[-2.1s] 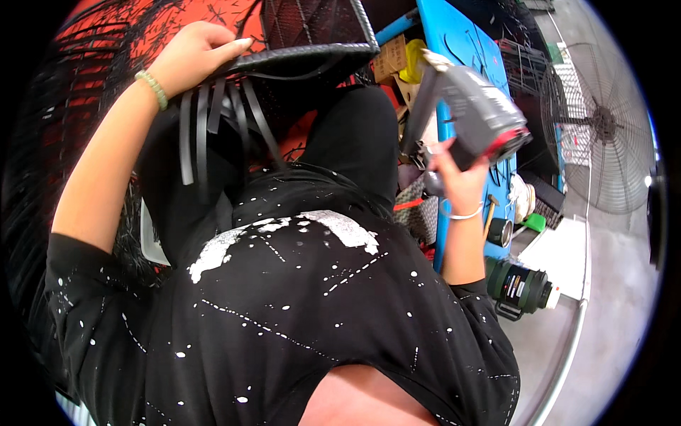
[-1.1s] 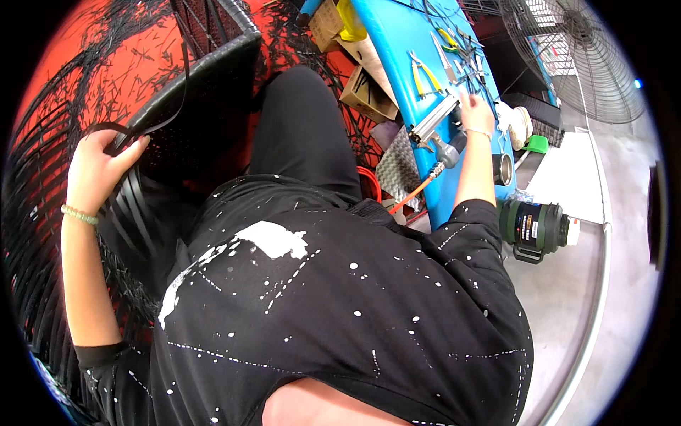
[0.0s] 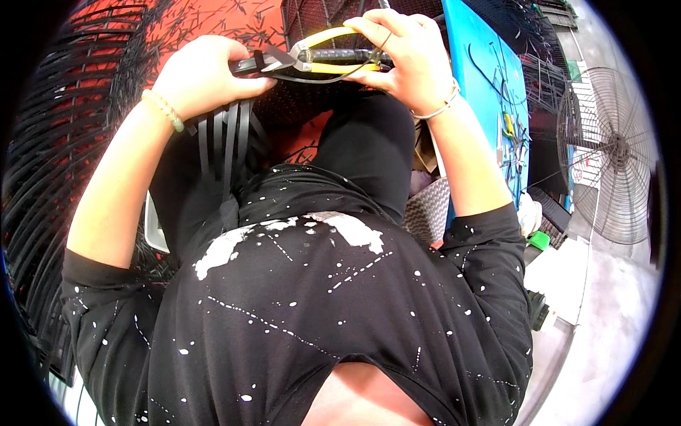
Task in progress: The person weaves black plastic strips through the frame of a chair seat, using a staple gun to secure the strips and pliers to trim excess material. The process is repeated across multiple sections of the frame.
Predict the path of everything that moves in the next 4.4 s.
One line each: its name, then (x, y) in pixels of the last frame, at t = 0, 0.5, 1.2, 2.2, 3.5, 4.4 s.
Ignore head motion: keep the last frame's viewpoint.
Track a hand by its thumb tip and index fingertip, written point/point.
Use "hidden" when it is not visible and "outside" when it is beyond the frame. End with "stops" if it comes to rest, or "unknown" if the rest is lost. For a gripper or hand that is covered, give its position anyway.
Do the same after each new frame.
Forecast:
yellow-handled cutting pliers: (314, 55) (332, 44) hidden (482, 151) stops
black woven chair frame: (330, 53) (327, 58) (330, 54) (311, 101) (311, 96) (350, 80)
black plastic strip: (328, 80) (328, 80) (328, 80) (301, 147) (219, 100) (270, 173)
left hand: (266, 82)/(233, 73) (262, 78)/(234, 67) (263, 86)/(238, 77) (273, 136)/(289, 129) (238, 119)/(228, 130) (269, 134)/(277, 111)
right hand: (355, 71)/(351, 22) (365, 70)/(377, 32) (457, 127)/(491, 120) (325, 122)/(340, 100) (321, 117)/(340, 100) (268, 136)/(284, 110)

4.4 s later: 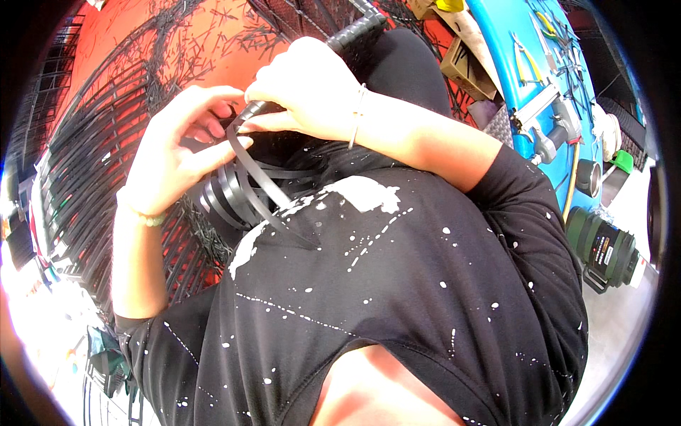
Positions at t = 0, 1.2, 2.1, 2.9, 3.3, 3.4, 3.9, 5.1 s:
black woven chair frame: (325, 37) (318, 37) (288, 40) (305, 53) (305, 53) (305, 53) (306, 50) (310, 34)
black plastic strip: (250, 170) (225, 100) (260, 94) (255, 95) (252, 95) (254, 97) (253, 94) (257, 161)
left hand: (237, 136)/(237, 112) (205, 58)/(216, 67) (232, 105)/(234, 94) (225, 93)/(229, 83) (234, 99)/(242, 97) (242, 105)/(249, 107) (244, 105)/(246, 112) (247, 158)/(246, 140)
right hand: (252, 133)/(261, 102) (252, 133)/(243, 106) (269, 142)/(238, 139) (294, 162)/(280, 157) (294, 161)/(279, 158) (293, 161)/(277, 160) (266, 143)/(259, 129) (254, 127)/(228, 115)

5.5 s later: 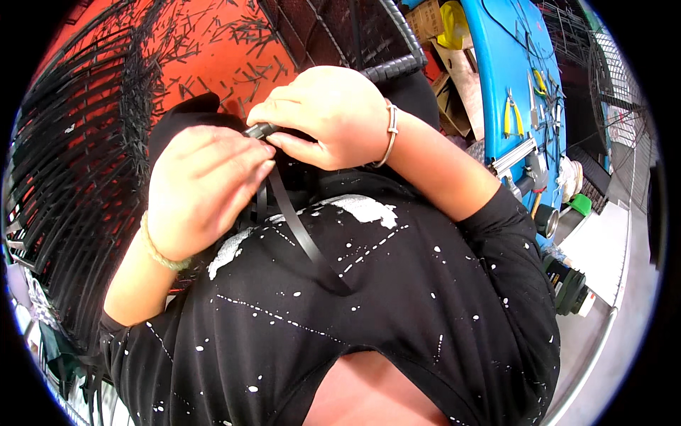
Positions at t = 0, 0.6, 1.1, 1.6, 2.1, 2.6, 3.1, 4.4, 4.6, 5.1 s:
gray and red pneumatic staple gun: (524, 170) (524, 170) (524, 170) (524, 170) (524, 170) (524, 170) (518, 176) (303, 138) (314, 147) (312, 147)
black woven chair frame: (346, 59) (346, 56) (341, 64) (341, 63) (328, 51) (318, 43) stops
black plastic strip: (262, 192) (235, 126) (242, 126) (233, 122) (218, 94) (199, 76) (212, 64) (222, 49) (230, 53) (229, 55)
left hand: (253, 164)/(264, 150) (241, 141)/(250, 137) (227, 142)/(228, 151) (231, 131)/(231, 144) (217, 92)/(221, 101) (203, 71)/(209, 84) (203, 65)/(210, 78) (247, 44)/(248, 66) (249, 43)/(251, 65) (241, 45)/(245, 64)
right hand: (277, 139)/(260, 120) (276, 139)/(264, 119) (265, 145)/(262, 125) (262, 141)/(267, 124) (253, 127)/(250, 108) (492, 108)/(500, 97) (525, 175)/(516, 180) (376, 153)/(328, 94) (375, 168)/(333, 114) (364, 165)/(328, 120)

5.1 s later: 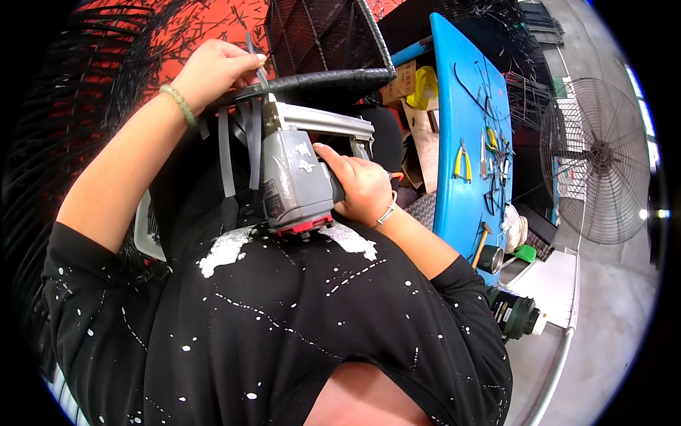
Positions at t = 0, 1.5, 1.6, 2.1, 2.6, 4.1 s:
gray and red pneumatic staple gun: (303, 162) (469, 218) (469, 211) (452, 198) stops
yellow-handled cutting pliers: (462, 161) (462, 161) (462, 161) (462, 161) (404, 84) (474, 147)
black woven chair frame: (325, 69) (348, 85) (345, 84) (329, 83) (324, 81) (334, 79)
left hand: (262, 59)/(257, 78) (258, 115)/(250, 98) (257, 117)/(245, 102) (259, 118)/(243, 99) (271, 118)/(251, 103) (254, 105)/(265, 88)
right hand: (335, 193)/(319, 143) (476, 223)/(464, 218) (475, 216)/(461, 221) (450, 166)/(471, 174) (410, 114)/(431, 73) (461, 157)/(477, 161)

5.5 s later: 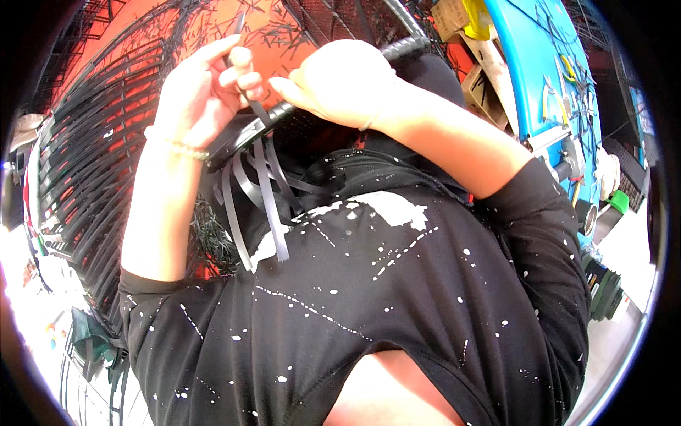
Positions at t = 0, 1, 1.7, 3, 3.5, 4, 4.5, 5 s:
black woven chair frame: (346, 43) (310, 47) (318, 38) (313, 48) (313, 48) (347, 40) (356, 41) (359, 48)
black plastic strip: (240, 80) (252, 115) (253, 88) (278, 107) (277, 152) (276, 157) (247, 119) (241, 78)
left hand: (233, 34)/(235, 60) (269, 132)/(277, 107) (239, 81)/(246, 82) (243, 91)/(266, 86) (274, 154)/(282, 128) (274, 144)/(279, 132) (268, 128)/(271, 126) (247, 76)/(251, 93)
right hand: (276, 94)/(316, 92) (278, 134)/(265, 116) (282, 121)/(263, 105) (288, 122)/(285, 115) (288, 170)/(272, 159) (287, 119)/(271, 102) (289, 121)/(279, 105) (282, 126)/(289, 101)

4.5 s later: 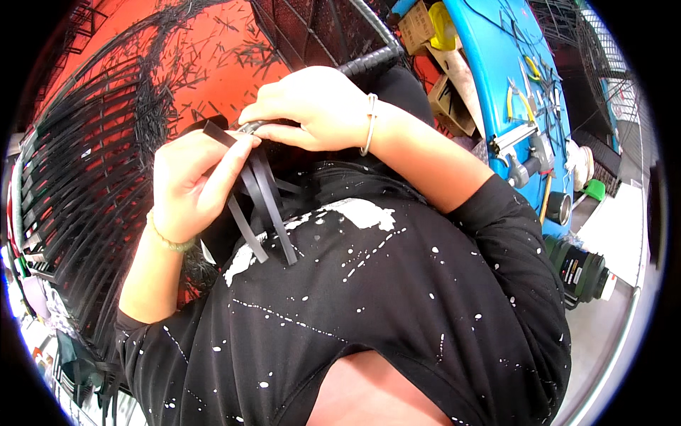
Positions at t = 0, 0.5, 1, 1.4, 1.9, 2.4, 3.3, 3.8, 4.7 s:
gray and red pneumatic staple gun: (524, 151) (524, 151) (524, 151) (524, 151) (528, 160) (526, 122) (299, 146) stops
black woven chair frame: (325, 59) (327, 65) (303, 59) stops
black plastic strip: (223, 136) (217, 97) (207, 106) (194, 103) (212, 97) (218, 91) (223, 68) stops
left hand: (244, 145)/(246, 143) (223, 95)/(226, 112) (208, 101)/(213, 118) (193, 99)/(202, 109) (210, 89)/(213, 114) (220, 82)/(221, 108) (226, 62)/(224, 89) stops
right hand: (262, 138)/(253, 123) (256, 143)/(262, 119) (292, 130)/(283, 96) (545, 158)/(539, 164) (542, 152)/(536, 150) (526, 123)/(530, 114) (357, 165)/(318, 124) (354, 164)/(318, 128) (351, 164)/(321, 126)

